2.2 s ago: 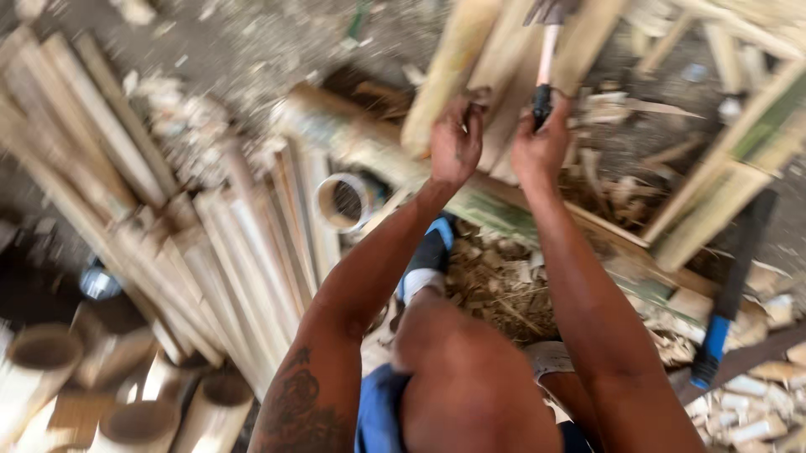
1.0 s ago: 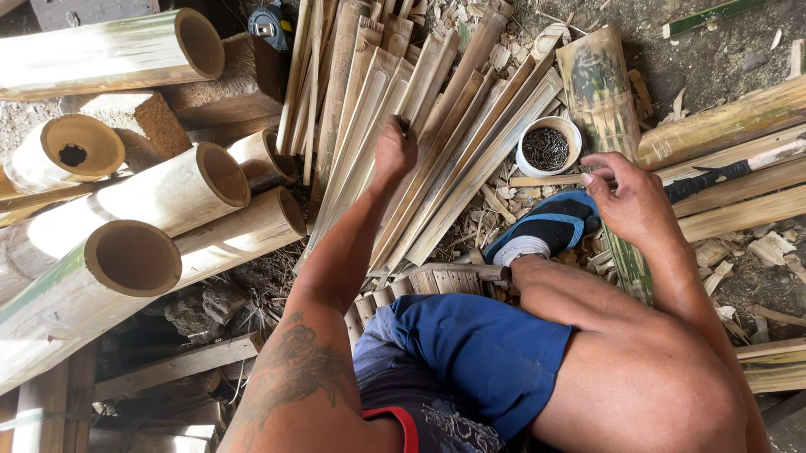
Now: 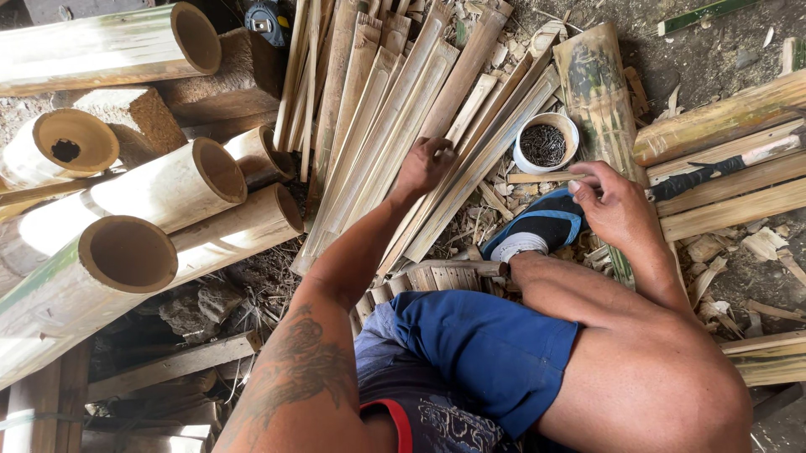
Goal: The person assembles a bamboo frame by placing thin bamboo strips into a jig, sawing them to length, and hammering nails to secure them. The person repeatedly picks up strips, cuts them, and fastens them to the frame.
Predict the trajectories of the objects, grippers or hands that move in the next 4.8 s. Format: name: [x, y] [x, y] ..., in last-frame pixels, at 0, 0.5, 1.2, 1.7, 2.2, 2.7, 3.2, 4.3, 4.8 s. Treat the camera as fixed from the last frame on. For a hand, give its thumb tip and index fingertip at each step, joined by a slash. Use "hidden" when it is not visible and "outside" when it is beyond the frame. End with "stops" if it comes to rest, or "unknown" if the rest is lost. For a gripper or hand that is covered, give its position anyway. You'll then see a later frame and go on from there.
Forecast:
wide pale bamboo strip: [463, 116] [422, 128] [423, 112] [416, 118] [575, 135] [797, 268] [754, 286] stops
left hand: [454, 150]/[454, 147] [410, 111]/[415, 103] [440, 148]/[436, 150] [438, 91]/[416, 74] [585, 108]/[582, 146] [746, 266]/[767, 299] [727, 272]/[732, 311] [701, 278]/[730, 308] [703, 272]/[741, 308]
right hand: [574, 183]/[578, 167] [579, 190]/[581, 176] [585, 194]/[587, 179] [594, 206]/[596, 192] [688, 216]/[700, 201] [695, 309]/[690, 304] [667, 301]/[640, 299] [671, 301]/[637, 307] [669, 304]/[640, 314]

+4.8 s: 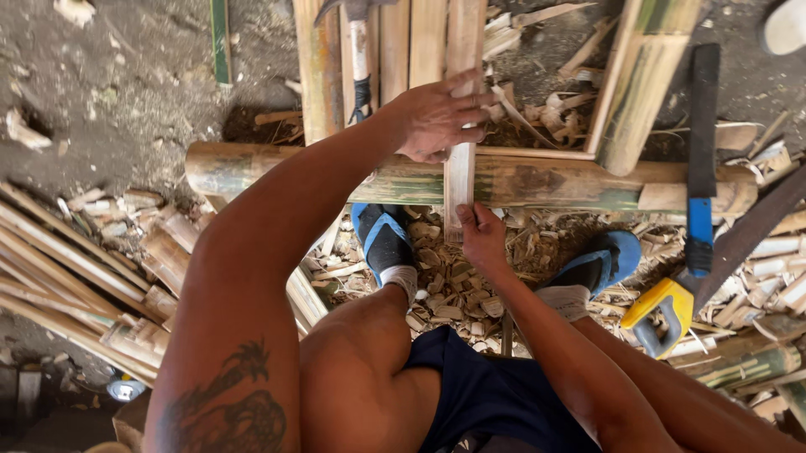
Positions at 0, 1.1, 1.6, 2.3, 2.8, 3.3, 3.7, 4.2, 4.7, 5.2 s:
claw hammer with black taped grip: [360, 72] [360, 72] [360, 72] [360, 72] [360, 72] [360, 72] [360, 72] [360, 72] [360, 72] [385, 129]
machete with blue handle: [701, 164] [546, 215] [537, 213] [618, 163] [654, 165] [716, 157] [671, 192] [674, 179] [677, 160] [696, 169]
wide pale bamboo strip: [463, 107] [483, 232] [480, 237] [612, 214] [664, 171] [704, 172] [669, 199] [680, 186] [580, 207] [478, 73]
short bamboo offcut: hidden hidden hidden hidden hidden hidden hidden hidden [726, 198] [736, 251]
left hand: [429, 165]/[481, 135] [550, 236]/[529, 198] [543, 237]/[524, 199] [555, 280]/[556, 252] [558, 267]/[557, 244] [589, 260]/[596, 228] [576, 270]/[574, 236] [572, 270]/[574, 244] [543, 231]/[541, 215] [413, 164]/[421, 149]
right hand: [459, 204]/[469, 224] [561, 271]/[579, 252] [552, 268]/[568, 258] [618, 235]/[635, 228] [648, 230]/[669, 223] [711, 234]/[739, 231] [668, 241]/[693, 236] [672, 242]/[694, 236] [678, 227]/[713, 213] [460, 146]/[472, 128]

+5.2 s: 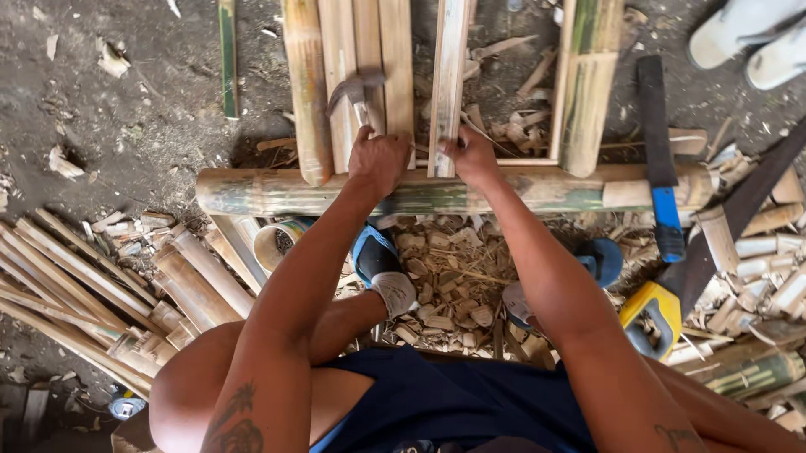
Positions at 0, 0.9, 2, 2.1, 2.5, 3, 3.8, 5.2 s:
claw hammer with black taped grip: [368, 123] [312, 106] [312, 106] [312, 106] [274, 189] [272, 199] [265, 207] [399, 151]
white and blue cup of nails: [280, 243] [280, 243] [280, 243] [280, 243] [280, 243] [280, 243] [270, 248] [261, 75]
wide pale bamboo strip: [450, 76] [439, 77] [436, 75] [425, 66] stops
left hand: [395, 155]/[402, 142] [422, 125]/[429, 67] [417, 117]/[425, 60] [394, 111]/[401, 60] [270, 257]/[269, 252] [282, 260]/[286, 247] [284, 263]/[281, 254] [395, 146]/[400, 138]
right hand: [437, 139]/[448, 124] [432, 126]/[439, 123] [450, 109]/[459, 95] [415, 127]/[415, 115] [334, 188]/[352, 152] [339, 191]/[358, 153] [344, 193]/[354, 157] [460, 189]/[462, 167]

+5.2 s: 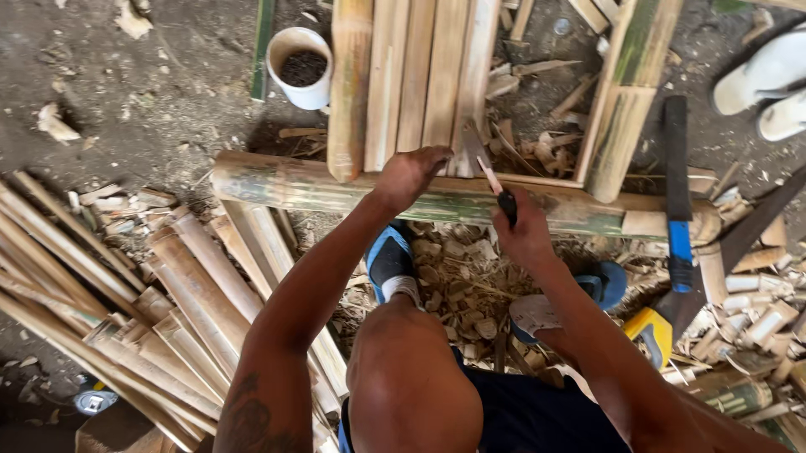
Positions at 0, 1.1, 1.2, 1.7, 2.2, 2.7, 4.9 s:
claw hammer with black taped grip: [489, 174] [505, 216] [518, 224] [491, 210] [510, 206] [389, 124] [534, 7]
left hand: [443, 161]/[449, 154] [463, 183]/[480, 169] [461, 178]/[484, 158] [460, 166]/[488, 148] [458, 162]/[489, 141] [322, 74]/[327, 62] unknown
right hand: [501, 211]/[505, 190] [507, 245]/[512, 240] [514, 255]/[517, 240] [501, 242]/[508, 235] [508, 238]/[515, 235] [401, 152]/[410, 151] [528, 41]/[528, 53]

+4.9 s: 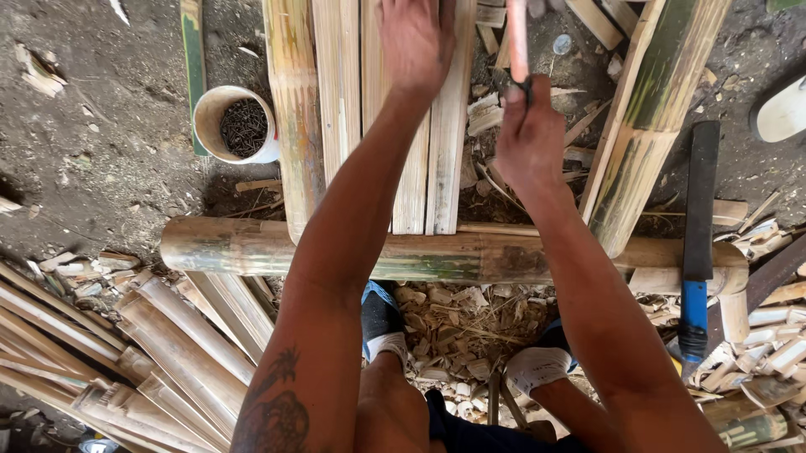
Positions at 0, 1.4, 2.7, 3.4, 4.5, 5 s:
claw hammer with black taped grip: [519, 57] [510, 66] [470, 45] [384, 132] stops
right hand: [514, 89]/[515, 98] [504, 104]/[505, 89] [460, 128]/[470, 109] [195, 427]/[175, 414] [205, 448]/[196, 428] [211, 445]/[205, 423]

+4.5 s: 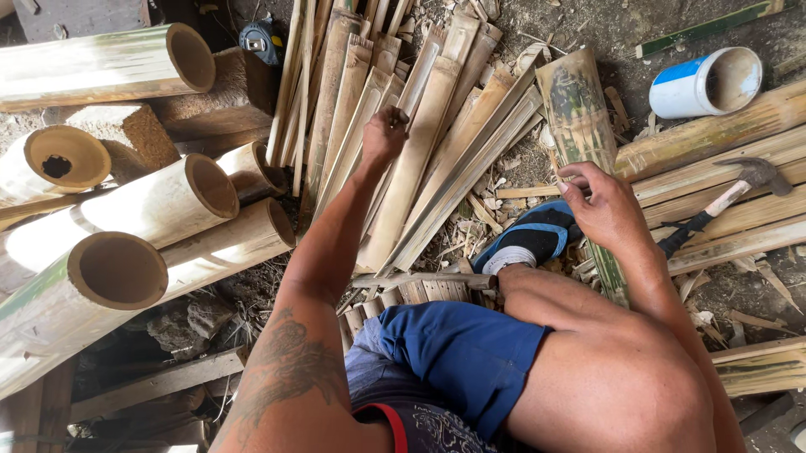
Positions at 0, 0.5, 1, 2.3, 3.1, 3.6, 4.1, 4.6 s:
narrow weathered bamboo strip: hidden [308, 135] [308, 135] [430, 133] outside outside outside outside
left hand: [399, 121]/[404, 122] [394, 144]/[348, 116] [439, 189]/[434, 160] [404, 115]/[399, 114] [774, 321]/[773, 353] [739, 315]/[741, 351] [700, 329]/[730, 360] [696, 332]/[726, 360]
right hand: [561, 187]/[564, 171] [561, 191]/[564, 176] [568, 196]/[569, 179] [601, 226]/[603, 211] [671, 364]/[664, 363] [661, 353]/[639, 354] [662, 352]/[639, 359] [660, 356]/[634, 360]

